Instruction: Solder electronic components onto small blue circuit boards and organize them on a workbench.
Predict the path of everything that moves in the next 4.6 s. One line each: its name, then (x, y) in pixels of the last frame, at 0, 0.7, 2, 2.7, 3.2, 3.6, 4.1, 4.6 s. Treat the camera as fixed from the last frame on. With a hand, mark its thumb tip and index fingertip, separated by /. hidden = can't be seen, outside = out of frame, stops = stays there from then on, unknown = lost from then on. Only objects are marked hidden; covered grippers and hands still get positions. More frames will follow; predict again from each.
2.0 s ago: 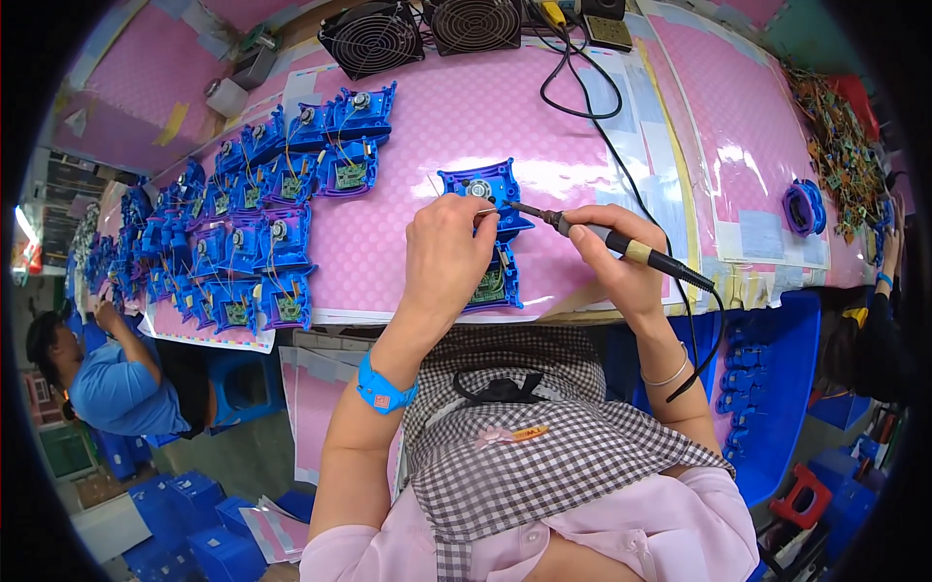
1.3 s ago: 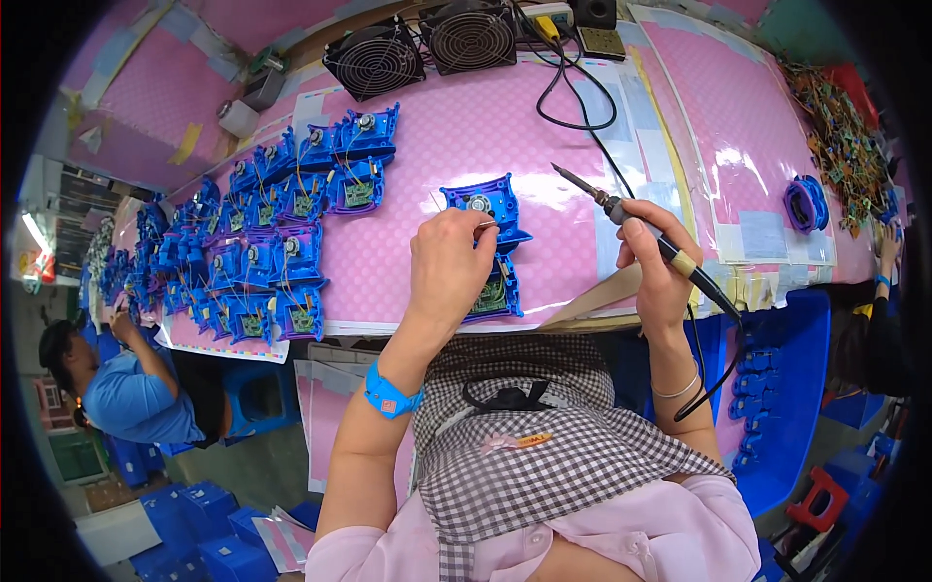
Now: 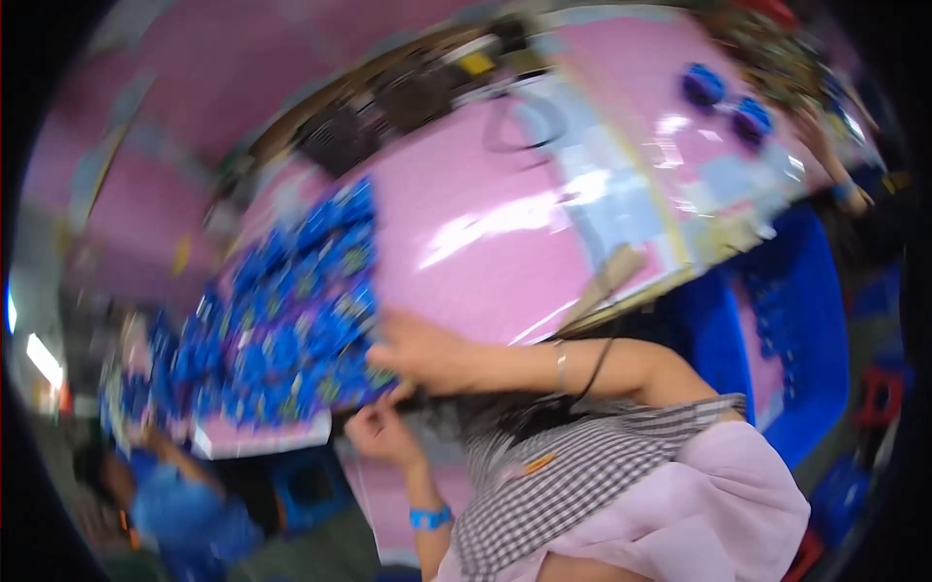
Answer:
soldering iron: hidden (701, 107) (540, 246) (595, 252) (587, 253) (607, 244) (601, 237) (608, 235)
blue toy shell half with circuit board: (354, 378) (373, 359) stops
blue toy shell half with speaker: (700, 92) (700, 92) (488, 236) stops
blue toy shell half with circuit board: (706, 80) (706, 80) (503, 310) stops
left hand: (377, 397)/(377, 411) (429, 358)/(431, 379) (496, 334)/(477, 358) (463, 272)/(461, 261) (464, 270)/(464, 265) (471, 269)/(468, 261) (490, 256)/(484, 251) (425, 277)/(414, 273)
right hand: (391, 389)/(380, 358) (694, 96)/(698, 86) (530, 257)/(531, 256) (566, 256)/(553, 245) (559, 256)/(548, 245) (576, 246)/(566, 231) (572, 242)/(561, 229) (579, 238)/(568, 226)

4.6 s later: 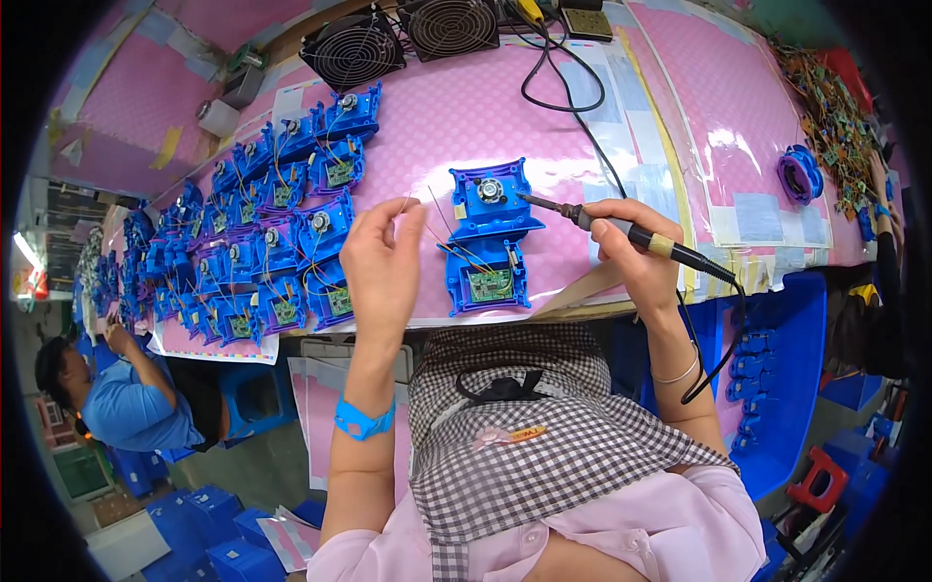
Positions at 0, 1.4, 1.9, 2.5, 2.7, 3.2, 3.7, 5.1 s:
soldering iron: (629, 233) (627, 238) (633, 241) (634, 232) (631, 240) (605, 236) (620, 236) (420, 219)
blue toy shell half with speaker: (492, 196) (492, 196) (492, 196) (492, 196) (492, 196) (492, 196) (492, 196) (350, 167)
blue toy shell half with circuit board: (488, 278) (488, 278) (488, 278) (488, 278) (488, 278) (488, 278) (488, 278) (354, 250)
left hand: (417, 217)/(408, 209) (498, 218)/(493, 208) (498, 217)/(493, 210) (437, 233)/(428, 239) (453, 230)/(443, 233) (478, 217)/(476, 209) (479, 217)/(476, 208) (350, 345)/(380, 341)
right hand: (596, 226)/(589, 208) (593, 230)/(585, 212) (601, 231)/(594, 216) (608, 224)/(601, 207) (602, 231)/(596, 213) (571, 230)/(564, 212) (590, 228)/(582, 210) (391, 268)/(400, 206)

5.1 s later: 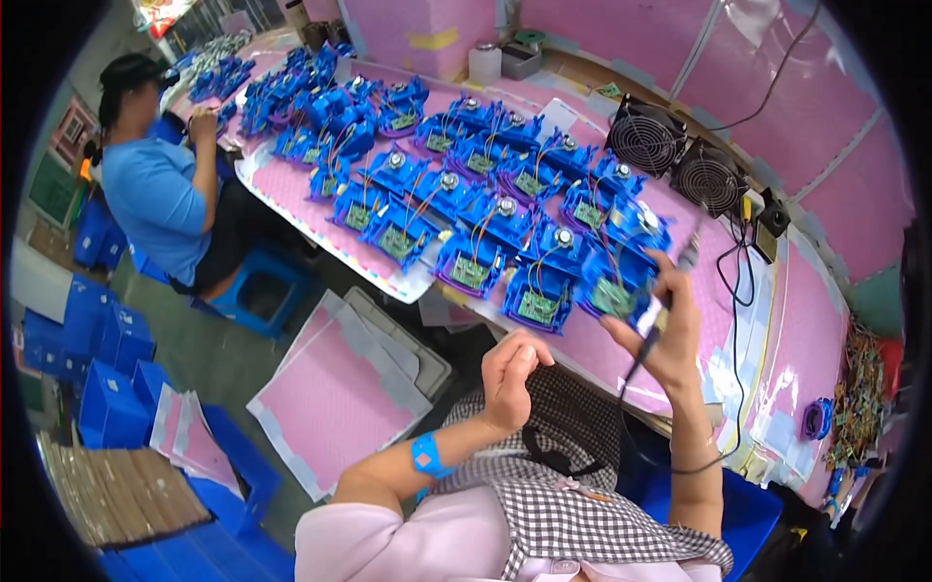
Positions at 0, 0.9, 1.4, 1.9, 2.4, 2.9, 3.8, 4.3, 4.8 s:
soldering iron: (663, 308) (737, 203) (811, 433) (799, 405) (745, 339) (717, 335) (711, 390) stops
blue toy shell half with speaker: (636, 233) hidden hidden hidden hidden (468, 103) stops
blue toy shell half with circuit board: (613, 291) hidden hidden hidden hidden (453, 136) stops
blue toy shell half with speaker: (814, 419) (814, 419) (818, 423) (795, 365) (700, 316) (708, 294) (669, 313) stops
blue toy shell half with circuit board: (826, 419) (826, 419) (828, 426) (812, 358) (671, 353) (627, 348) (642, 371) stops
left hand: (532, 350)/(546, 363) (591, 401)/(603, 413) (630, 374)/(639, 385) (616, 349)/(616, 359) (634, 342)/(624, 333) (597, 355)/(581, 356) (647, 319)/(650, 313) stops
right hand: (608, 320)/(656, 289) (686, 161)/(708, 179) (809, 420)/(818, 426) (797, 389)/(805, 392) (721, 324)/(739, 328) (702, 334)/(711, 320) (697, 377)/(699, 363) stops

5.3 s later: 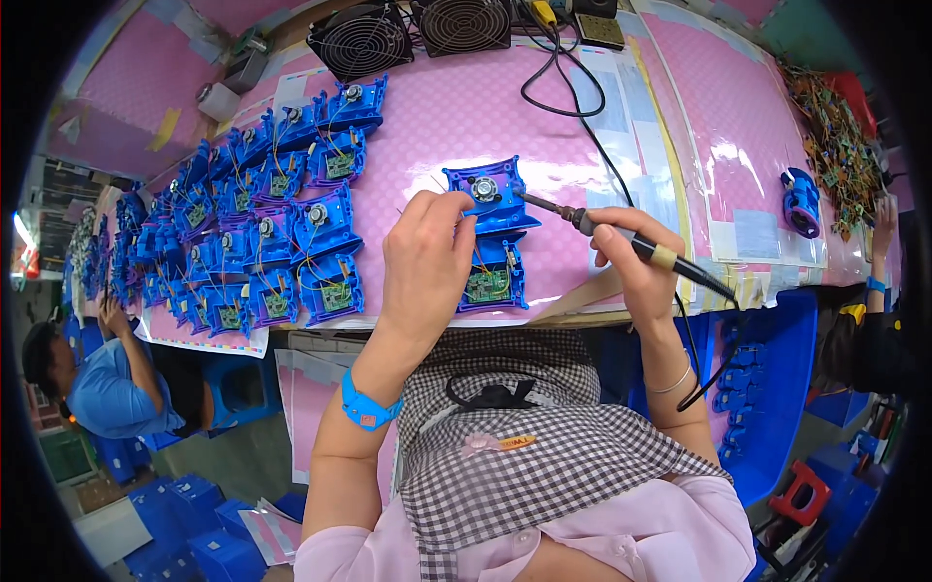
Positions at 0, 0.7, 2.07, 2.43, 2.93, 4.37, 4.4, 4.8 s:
soldering iron: (629, 242) (618, 233) (619, 238) (624, 240) (627, 241) (611, 243) (611, 243) (601, 239)
left hand: (465, 220)/(466, 207) (488, 209)/(488, 196) (493, 217)/(491, 211) (494, 217)/(490, 207) (498, 214)/(493, 205) (471, 218)/(466, 209) stops
right hand: (600, 230)/(592, 215) (585, 227)/(578, 210) (586, 229)/(578, 213) (590, 230)/(582, 213) (591, 232)/(583, 215) (583, 237)/(577, 221) (582, 237)/(575, 221) (566, 230)/(560, 217)

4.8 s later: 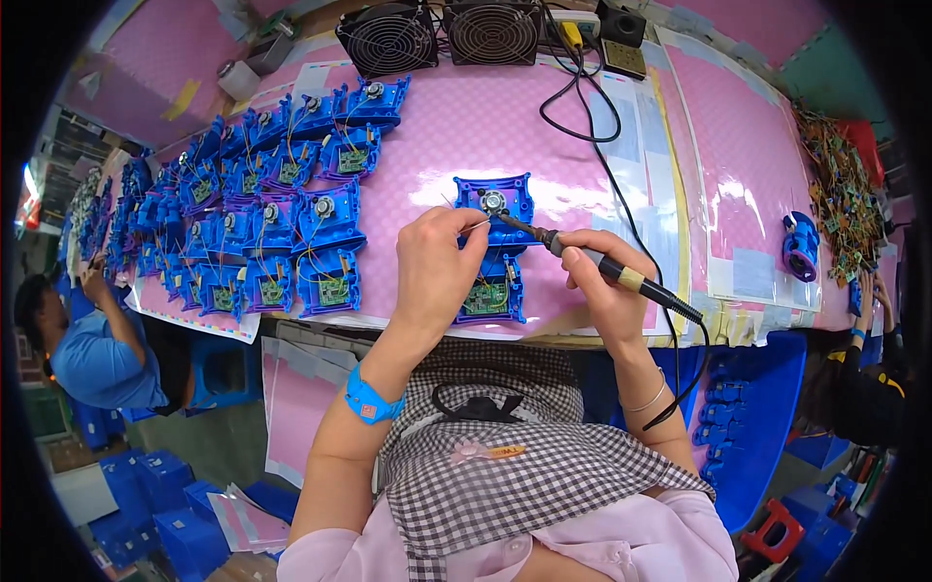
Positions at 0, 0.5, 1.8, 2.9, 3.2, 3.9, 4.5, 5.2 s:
soldering iron: (603, 263) (630, 259) (785, 239) (664, 297) (627, 190) (593, 235) (642, 283) (617, 270)
blue toy shell half with speaker: (797, 253) (797, 253) (797, 253) (611, 242) (547, 190) (546, 184) (513, 207) (513, 207)
blue toy shell half with circuit board: (804, 239) (804, 239) (804, 239) (608, 194) (532, 272) (497, 272) (504, 291) (504, 291)
left hand: (479, 226)/(478, 218) (481, 225)/(482, 214) (389, 202)/(405, 183) (498, 276)/(496, 272) (475, 277)/(454, 281) (468, 279)/(450, 286) (450, 233)/(459, 212) (484, 226)/(486, 218)
right hand: (569, 251)/(564, 238) (607, 250)/(603, 230) (785, 205)/(806, 223) (644, 243)/(650, 232) (591, 177)/(607, 162) (584, 233)/(590, 232) (610, 270)/(603, 257) (597, 259)/(585, 243)

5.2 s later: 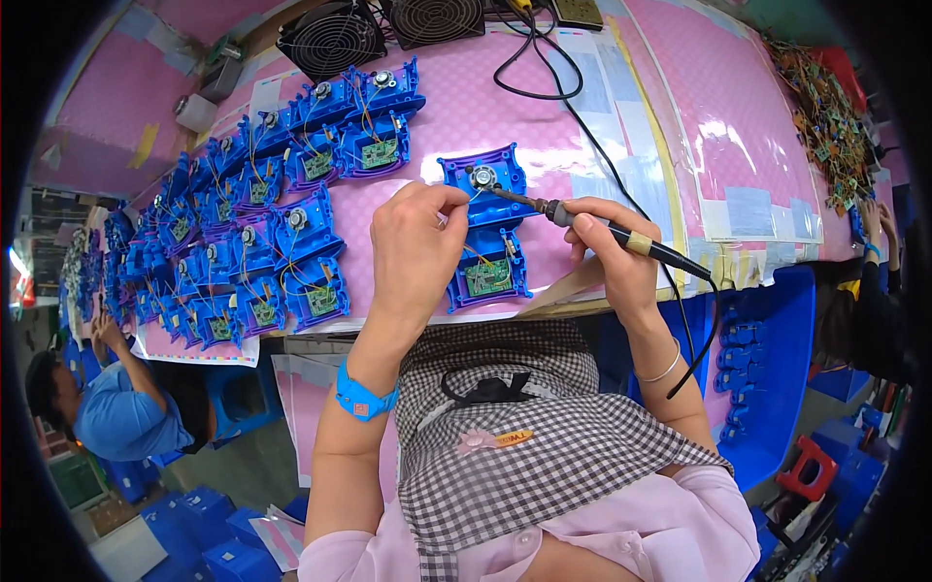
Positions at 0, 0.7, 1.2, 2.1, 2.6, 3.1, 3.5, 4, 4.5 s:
soldering iron: (604, 228) (629, 223) (626, 221) (636, 219) (631, 221) (628, 221) (644, 223) (641, 228) (632, 233)
left hand: (458, 207)/(459, 198) (485, 204)/(481, 191) (466, 195)/(464, 174) (490, 205)/(487, 196) (494, 207)/(490, 196) (495, 208)/(492, 197) (495, 206)/(492, 200) (404, 214)/(397, 215) (456, 209)/(446, 203)
right hand: (581, 220)/(566, 206) (598, 213)/(584, 200) (593, 212)/(582, 200) (604, 206)/(590, 196) (599, 209)/(588, 198) (596, 213)/(585, 200) (616, 210)/(604, 198) (617, 219)/(613, 204) (601, 222)/(594, 207)

